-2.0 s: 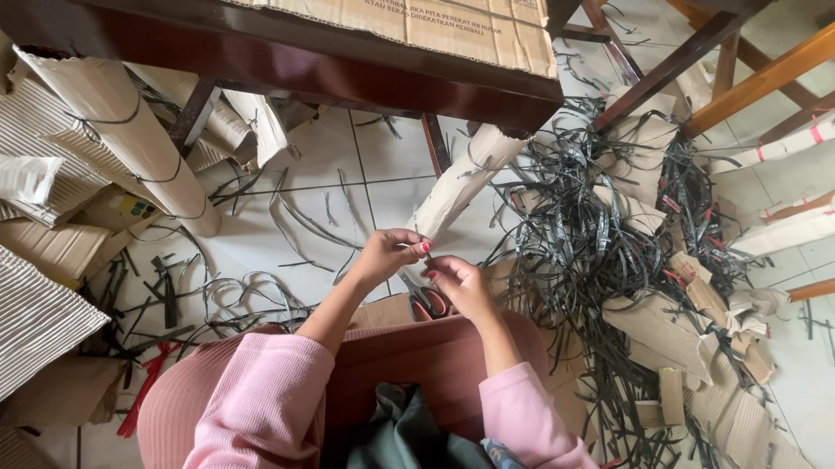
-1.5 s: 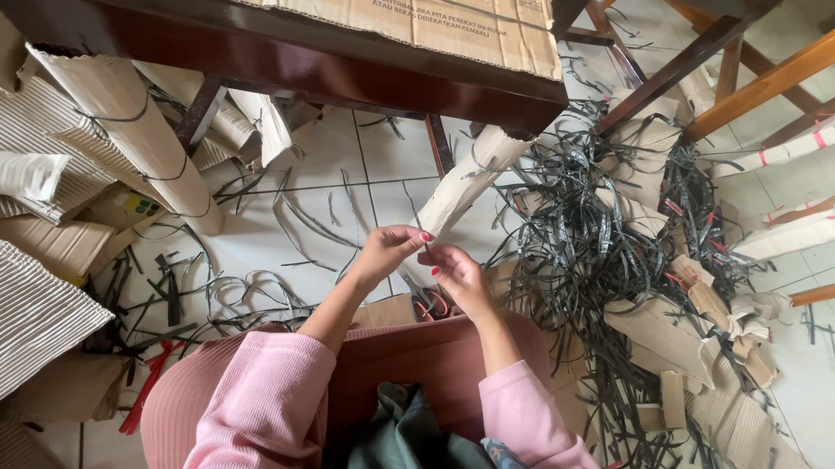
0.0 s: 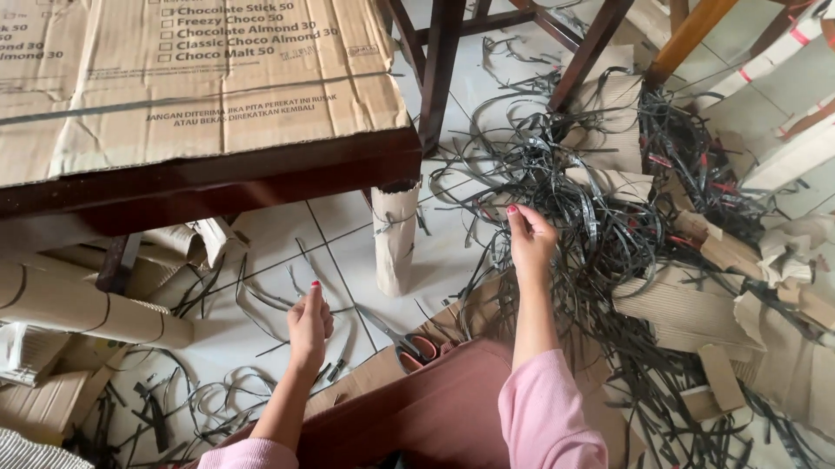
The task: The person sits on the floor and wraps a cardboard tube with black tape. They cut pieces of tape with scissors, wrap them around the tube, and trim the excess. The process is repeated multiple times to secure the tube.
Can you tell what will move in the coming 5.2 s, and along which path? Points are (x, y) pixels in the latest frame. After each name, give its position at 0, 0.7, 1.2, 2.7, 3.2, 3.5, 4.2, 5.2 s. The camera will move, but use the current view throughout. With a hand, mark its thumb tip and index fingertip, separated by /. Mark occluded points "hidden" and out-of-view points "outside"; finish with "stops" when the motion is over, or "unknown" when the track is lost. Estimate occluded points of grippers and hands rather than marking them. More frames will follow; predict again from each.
black plastic tape strip: (470, 212) (453, 196) (385, 241) (395, 253) (400, 258) (399, 265) (392, 270) (381, 267)
left hand: (315, 284)/(319, 313) (307, 247)/(324, 250) (357, 231)/(352, 209) (374, 258)/(377, 256) (392, 278)/(393, 279) (408, 290)/(409, 289) (394, 279)/(407, 272) (366, 259)/(355, 239)
right hand: (511, 212)/(511, 206) (475, 189)/(473, 183) (447, 208)/(441, 201) (418, 225)/(414, 221) (410, 246)/(402, 237) (411, 261)/(407, 259) (392, 296)/(396, 285) (405, 278)/(395, 281)

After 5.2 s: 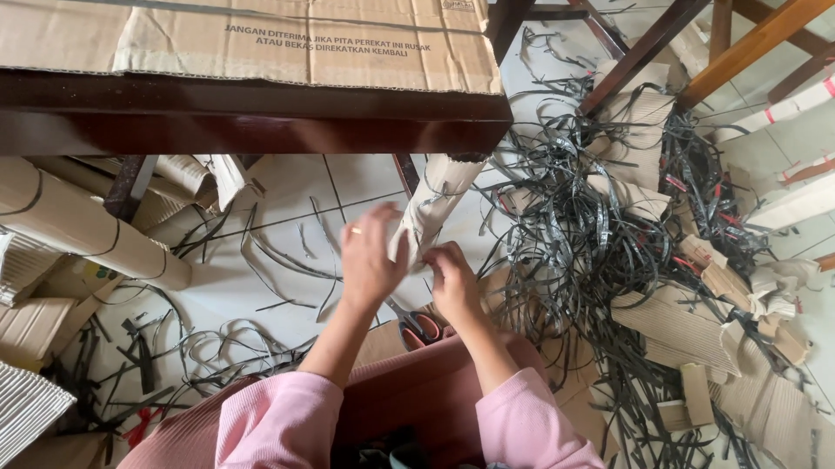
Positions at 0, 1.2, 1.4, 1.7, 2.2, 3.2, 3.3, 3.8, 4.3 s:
left hand: (405, 233)/(399, 211) (395, 224)/(402, 242) (415, 238)/(420, 253) (401, 220)/(414, 241) (392, 212)/(403, 224) (420, 239)/(421, 221) (421, 240)/(423, 222) (418, 239)/(415, 212) (412, 234)/(415, 198)
right hand: (435, 259)/(425, 260) (461, 250)/(453, 254) (450, 259)/(444, 265) (444, 256)/(440, 265) (442, 248)/(440, 262) (424, 249)/(415, 254) (423, 246)/(413, 252) (425, 242)/(421, 245) (429, 237)/(421, 241)

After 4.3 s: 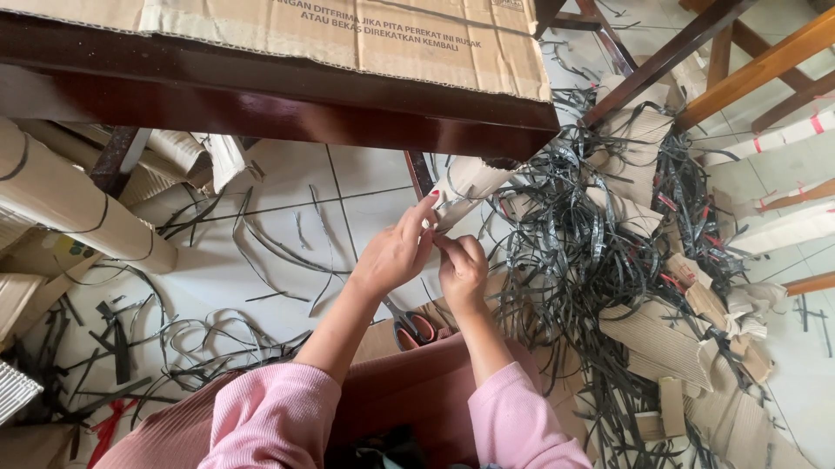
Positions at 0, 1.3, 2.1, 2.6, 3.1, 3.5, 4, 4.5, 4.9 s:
scissors with black and orange handles: (407, 324) (407, 324) (407, 324) (396, 321) (449, 294) (455, 293) (444, 279) (444, 281) (412, 296)
left hand: (426, 232)/(434, 195) (410, 225)/(414, 226) (427, 244)/(425, 242) (423, 242)/(424, 239) (407, 241)/(410, 237) (403, 245)/(411, 241) (405, 249)/(411, 244) (404, 253)/(410, 248) (355, 245)/(362, 239)
right hand: (441, 236)/(434, 240) (446, 254)/(443, 251) (397, 302)/(403, 299) (402, 337)/(412, 319) (451, 319)/(456, 316) (464, 326)/(458, 307) (453, 303)/(442, 297) (448, 296)/(451, 304) (412, 317)/(419, 319)

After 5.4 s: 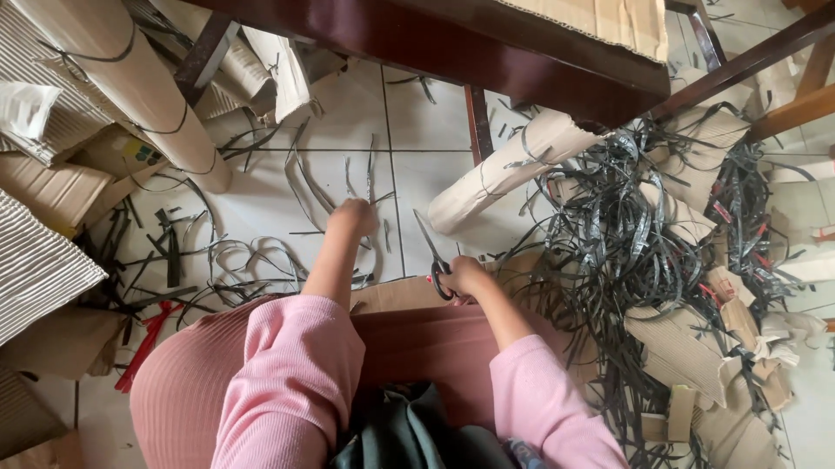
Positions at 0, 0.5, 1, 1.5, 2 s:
scissors with black and orange handles: (436, 263) (432, 268) (439, 281) stops
black plastic tape strip: (370, 193) (399, 208) (443, 264) (432, 245) (451, 243)
left hand: (365, 221)/(364, 215) (375, 232)/(377, 224) (419, 258)/(429, 244) (434, 235)/(433, 218) (432, 233)/(435, 227)
right hand: (438, 286)/(447, 301) (436, 285)/(449, 290) (431, 235)/(431, 229) (437, 239)/(428, 233) (434, 245)/(429, 244)

